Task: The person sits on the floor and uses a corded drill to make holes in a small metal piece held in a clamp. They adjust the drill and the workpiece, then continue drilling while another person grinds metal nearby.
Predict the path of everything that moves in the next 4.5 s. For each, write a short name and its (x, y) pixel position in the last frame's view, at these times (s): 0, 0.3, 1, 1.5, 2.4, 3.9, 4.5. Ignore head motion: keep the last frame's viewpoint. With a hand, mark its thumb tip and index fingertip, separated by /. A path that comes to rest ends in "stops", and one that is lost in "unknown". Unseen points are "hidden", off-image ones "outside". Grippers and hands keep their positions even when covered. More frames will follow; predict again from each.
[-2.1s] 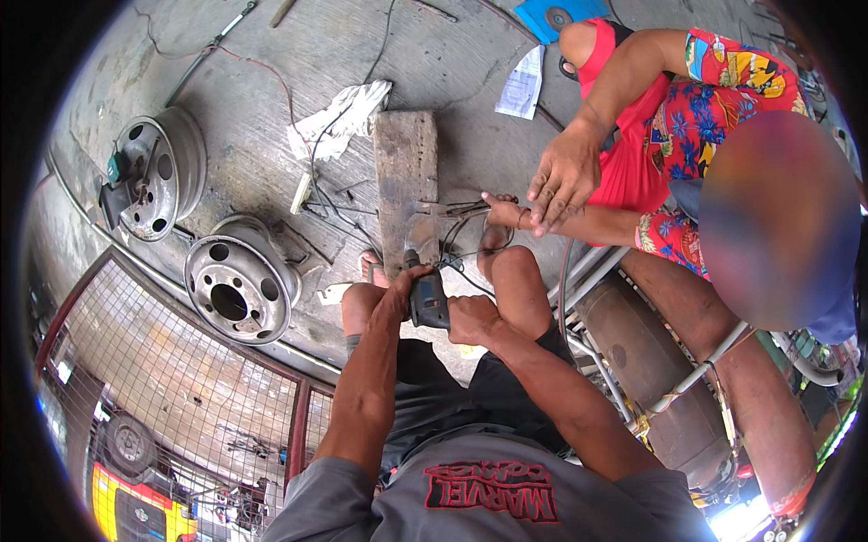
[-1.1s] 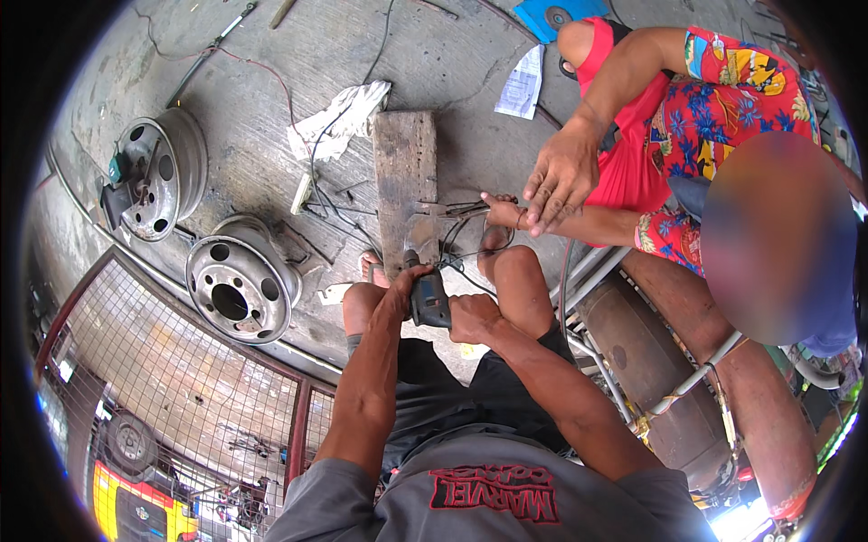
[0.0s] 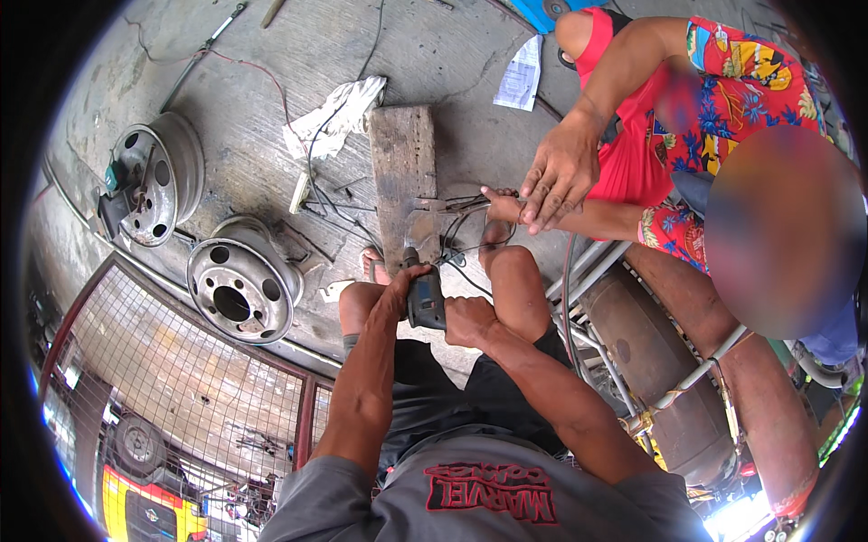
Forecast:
dark corded electric drill: (425, 298) (425, 298) (434, 312) (417, 352) (437, 406) (475, 391) (517, 269)
left hand: (429, 266)/(431, 280) (430, 264)/(432, 276) (431, 283)/(434, 293) (410, 325)/(408, 321) (442, 385)/(436, 369) (439, 432)/(414, 407) (437, 420)/(412, 404)
right hand: (454, 329)/(455, 311) (454, 330)/(455, 312) (462, 345)/(464, 328) (446, 393)/(449, 375) (443, 444)/(458, 422) (470, 386)/(465, 384) (504, 251)/(530, 252)

